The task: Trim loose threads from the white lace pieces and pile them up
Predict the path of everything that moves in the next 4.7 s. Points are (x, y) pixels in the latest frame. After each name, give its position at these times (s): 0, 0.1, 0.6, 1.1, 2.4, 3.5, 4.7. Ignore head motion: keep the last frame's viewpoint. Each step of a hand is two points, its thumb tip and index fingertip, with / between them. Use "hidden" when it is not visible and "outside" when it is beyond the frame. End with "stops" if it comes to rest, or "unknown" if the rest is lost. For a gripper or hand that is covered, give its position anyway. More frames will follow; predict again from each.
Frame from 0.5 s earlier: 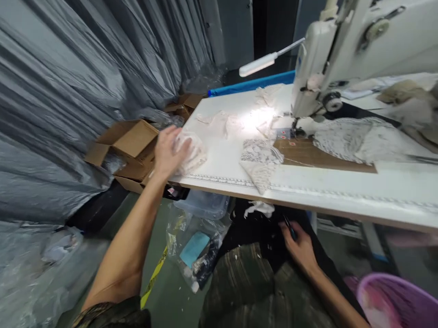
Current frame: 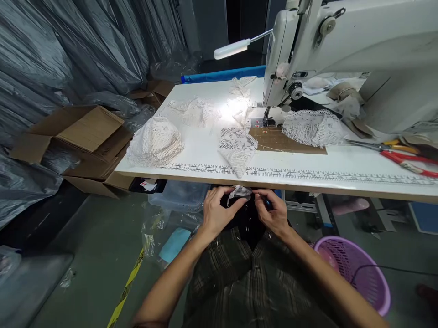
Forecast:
blue thread snips: (266, 201) (267, 202) (254, 241) (254, 231) (262, 206) (250, 221) (240, 215)
white lace piece: (240, 192) (239, 193) (233, 262) (229, 248) (213, 202) (213, 250) (213, 246)
white lace piece: (237, 149) (237, 149) (237, 149) (237, 149) (233, 192) (244, 255) (232, 244)
left hand: (241, 198)/(234, 193) (245, 196)/(239, 193) (233, 254)/(230, 252) (235, 232)/(236, 229) (228, 202)/(222, 195) (231, 233)/(232, 228) (235, 224)/(236, 225)
right hand: (258, 198)/(253, 195) (261, 198)/(254, 194) (240, 254)/(242, 249) (244, 231)/(247, 242) (251, 206)/(253, 212) (236, 233)/(241, 233) (241, 213)/(240, 224)

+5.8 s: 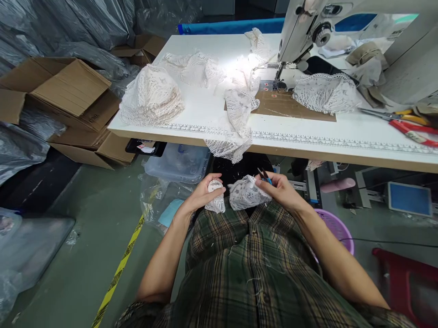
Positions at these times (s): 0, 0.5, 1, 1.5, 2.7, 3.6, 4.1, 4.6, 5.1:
blue thread snips: (266, 178) (268, 168) (256, 188) (251, 186) (250, 190) (246, 203) (252, 209) (238, 195) (238, 194)
white lace piece: (216, 196) (223, 197) (233, 200) hidden hidden hidden hidden hidden hidden
white lace piece: (246, 192) (246, 176) (245, 204) (241, 201) (227, 211) hidden hidden hidden hidden
white lace piece: (228, 146) (228, 146) (228, 146) (228, 146) (228, 146) (221, 195) (233, 227) (226, 217) (225, 214)
left hand: (225, 188)/(223, 177) (232, 193)/(229, 184) (240, 199)/(238, 198) (239, 193)/(233, 192) (230, 188)/(227, 175) (234, 225)/(239, 227) (238, 210)/(237, 205) (233, 201)/(234, 199) (233, 197)/(231, 200)
right hand: (254, 182)/(254, 187) (255, 171)/(254, 172) (241, 194)/(238, 192) (243, 193)/(243, 194) (238, 194)/(238, 197) (231, 205)/(232, 213) (237, 214)/(235, 216) (240, 191)/(240, 209) (235, 193)/(236, 206)

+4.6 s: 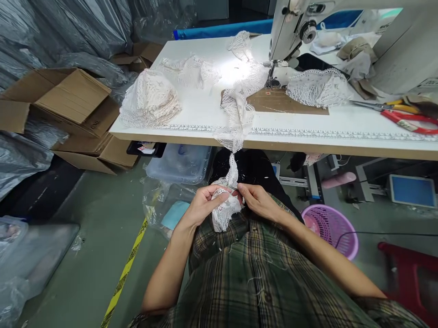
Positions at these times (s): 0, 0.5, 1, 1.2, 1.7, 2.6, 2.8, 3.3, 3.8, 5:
blue thread snips: (237, 190) (236, 189) (248, 174) (256, 169) (249, 165) (256, 163) (246, 163) (242, 164) (260, 172) (257, 173)
white lace piece: (224, 210) (223, 208) (227, 201) (224, 197) (226, 196) (225, 200) stops
white lace piece: (231, 171) (231, 171) (231, 171) (231, 171) (230, 160) (250, 169) (248, 170) (241, 173) (240, 176) (252, 187)
left hand: (231, 196)/(233, 194) (231, 192)/(230, 195) (232, 191)/(229, 185) (227, 179)/(224, 173) (231, 175)/(231, 178) (241, 168)/(241, 169) (239, 168)/(240, 169) (238, 168)/(236, 174) (235, 178)/(235, 165) (243, 185)/(241, 185)
right hand: (238, 186)/(240, 204) (234, 189)/(235, 201) (250, 175)/(244, 185) (245, 169)/(247, 176) (235, 167)/(236, 168) (257, 160)/(247, 172) (246, 161)/(247, 174) (241, 164)/(244, 177) (247, 177)/(251, 181) (248, 175)/(246, 179)

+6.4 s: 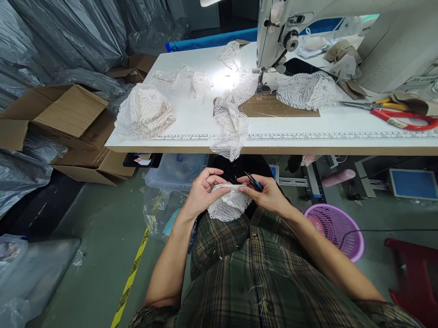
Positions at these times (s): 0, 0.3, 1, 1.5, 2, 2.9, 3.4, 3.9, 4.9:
white lace piece: (233, 197) (231, 194) (230, 193) (229, 193) (231, 194) (224, 200) (224, 200) (224, 200) hidden
white lace piece: (228, 141) (228, 141) (228, 141) (228, 141) (228, 141) (228, 141) (227, 142) (214, 176) (236, 208)
left hand: (233, 190)/(222, 176) (230, 189)/(223, 176) (228, 188)/(222, 174) (225, 187)/(220, 174) (227, 186)/(218, 171) (209, 170)/(209, 169) (229, 144)/(233, 163) (229, 200)/(223, 209) (241, 197)/(235, 199)
right hand: (238, 189)/(236, 184) (237, 187)/(233, 185) (235, 186)/(232, 187) (236, 191)/(234, 191) (238, 188)/(243, 191) (247, 182)/(247, 187) unknown

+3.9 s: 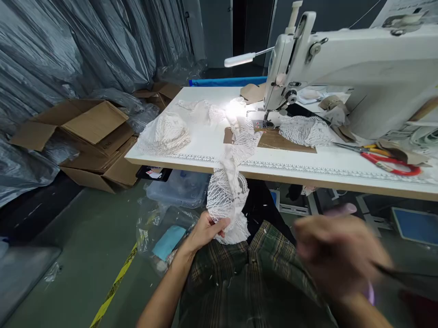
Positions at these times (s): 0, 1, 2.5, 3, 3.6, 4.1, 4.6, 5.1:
blue thread snips: hidden (253, 209) (238, 208) (248, 190) (245, 187) (268, 204) (250, 195) (242, 196)
white lace piece: (220, 195) (239, 229) (231, 224) (227, 222) (228, 226) stops
white lace piece: (233, 169) (233, 169) (233, 169) (233, 169) (225, 182) (253, 210) (244, 210) (238, 213)
left hand: (233, 220)/(226, 230) (244, 219)/(237, 221) (234, 214)/(231, 219) (228, 204)/(227, 209) (221, 183)/(220, 181) (244, 194)/(251, 190) (245, 201)/(246, 200) (241, 201)/(238, 207)
right hand: (301, 221)/(284, 227) (246, 214)/(250, 222) (236, 210)/(238, 219) (234, 195)/(239, 193) (232, 189)/(237, 190) (254, 214)/(252, 207) (252, 194)/(250, 206) (242, 198)/(243, 206)

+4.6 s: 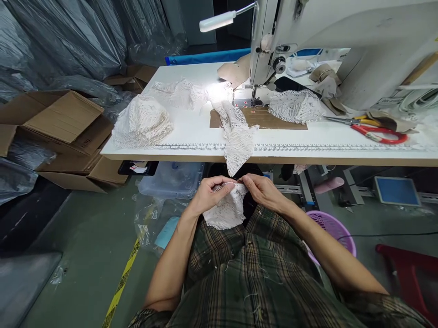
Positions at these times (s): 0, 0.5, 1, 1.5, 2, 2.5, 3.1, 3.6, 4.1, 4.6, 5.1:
blue thread snips: (242, 180) (233, 183) (252, 186) (251, 173) (241, 190) (240, 192) (246, 199) (273, 182) (238, 186) (242, 198) (229, 187)
white lace piece: (234, 198) (227, 201) (227, 206) (238, 184) (225, 205) (223, 208) (219, 210) (219, 213) hidden hidden hidden
white lace piece: (240, 149) (240, 149) (240, 149) (240, 149) (240, 149) (240, 149) (240, 149) (240, 168) (225, 200) (222, 208) (220, 208)
left hand: (236, 187)/(237, 187) (232, 188)/(230, 194) (226, 190)/(228, 184) (224, 196)/(224, 192) (226, 198)/(224, 199) (226, 195)/(222, 195) (220, 196)/(221, 185) (230, 188)/(226, 197) (221, 208)/(228, 207) (228, 194)/(228, 194) (226, 195)/(221, 187)
right hand: (243, 180)/(242, 191) (233, 184)/(235, 192) (241, 193)/(242, 196) (241, 176)/(240, 177) (228, 194)/(225, 197) (228, 199)/(226, 195) (237, 198)/(236, 199) (261, 179)/(256, 183) (226, 190)/(226, 195) (232, 203)/(228, 206) (229, 187)/(231, 201)

